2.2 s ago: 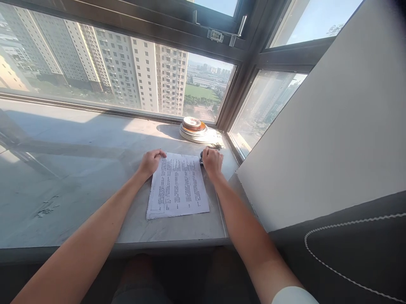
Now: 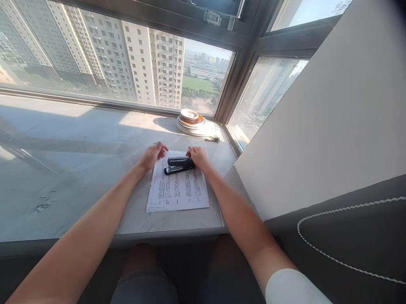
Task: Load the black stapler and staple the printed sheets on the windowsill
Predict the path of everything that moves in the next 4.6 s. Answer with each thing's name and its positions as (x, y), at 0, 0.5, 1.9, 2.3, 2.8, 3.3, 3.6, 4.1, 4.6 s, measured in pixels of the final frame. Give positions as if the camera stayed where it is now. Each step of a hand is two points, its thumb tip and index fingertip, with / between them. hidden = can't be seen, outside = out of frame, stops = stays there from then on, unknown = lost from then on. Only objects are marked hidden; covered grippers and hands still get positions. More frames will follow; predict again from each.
black stapler: (180, 165) (175, 166) (179, 147) (177, 148) (177, 164) stops
strip of staples: hidden hidden hidden hidden hidden (167, 152) (167, 152) (153, 152) (167, 152)
left hand: (163, 142)/(168, 152) (156, 136)/(166, 151) (165, 146)/(165, 148) (164, 145)/(166, 150) (163, 142)/(164, 147) (171, 152)/(168, 157) (171, 152)/(166, 160) stops
right hand: (188, 146)/(186, 157) (175, 171)/(173, 164) (180, 151)/(172, 149) (180, 151)/(170, 152) (181, 166)/(173, 160) (174, 160)/(170, 159) (171, 158)/(167, 156) (173, 157)/(166, 156) (171, 154)/(165, 151)

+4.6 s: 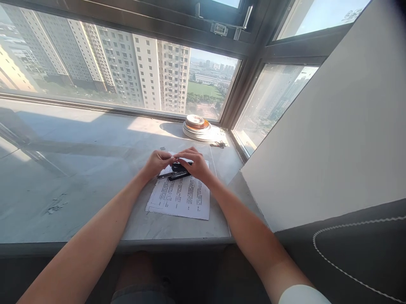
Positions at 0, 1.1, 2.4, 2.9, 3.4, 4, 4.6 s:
black stapler: (180, 171) (180, 171) (185, 162) (189, 160) stops
stack of printed sheets: (180, 187) (180, 187) (180, 187) (191, 182) (185, 181) stops
left hand: (178, 159)/(172, 166) (163, 155)/(166, 150) (159, 150)/(164, 152) (163, 151)/(165, 148) (177, 159)/(177, 159) (179, 160)/(176, 160) (177, 162)/(174, 162)
right hand: (178, 159)/(172, 156) (212, 153)/(211, 155) (183, 163)/(180, 156) (189, 159)/(183, 153) stops

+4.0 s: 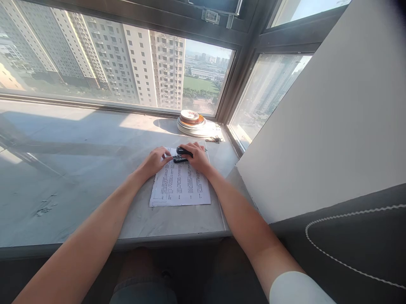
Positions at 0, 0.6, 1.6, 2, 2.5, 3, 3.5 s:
black stapler: (182, 155) (183, 155) (172, 164) (195, 172) (200, 177) (145, 179) (142, 180)
stack of printed sheets: (180, 178) (180, 178) (180, 181) (202, 190) (207, 193) (153, 197) (151, 197)
left hand: (174, 157)/(170, 158) (171, 160)/(169, 159) (163, 148)/(163, 148) (157, 143)/(161, 149) (149, 139)/(154, 149) (87, 137)/(95, 155) (95, 139)/(109, 156)
right hand: (183, 154)/(177, 147) (183, 154)/(177, 148) (169, 163)/(166, 155) (189, 173)/(187, 164) (201, 158)/(197, 151) (150, 156)/(143, 153) (150, 157)/(140, 155)

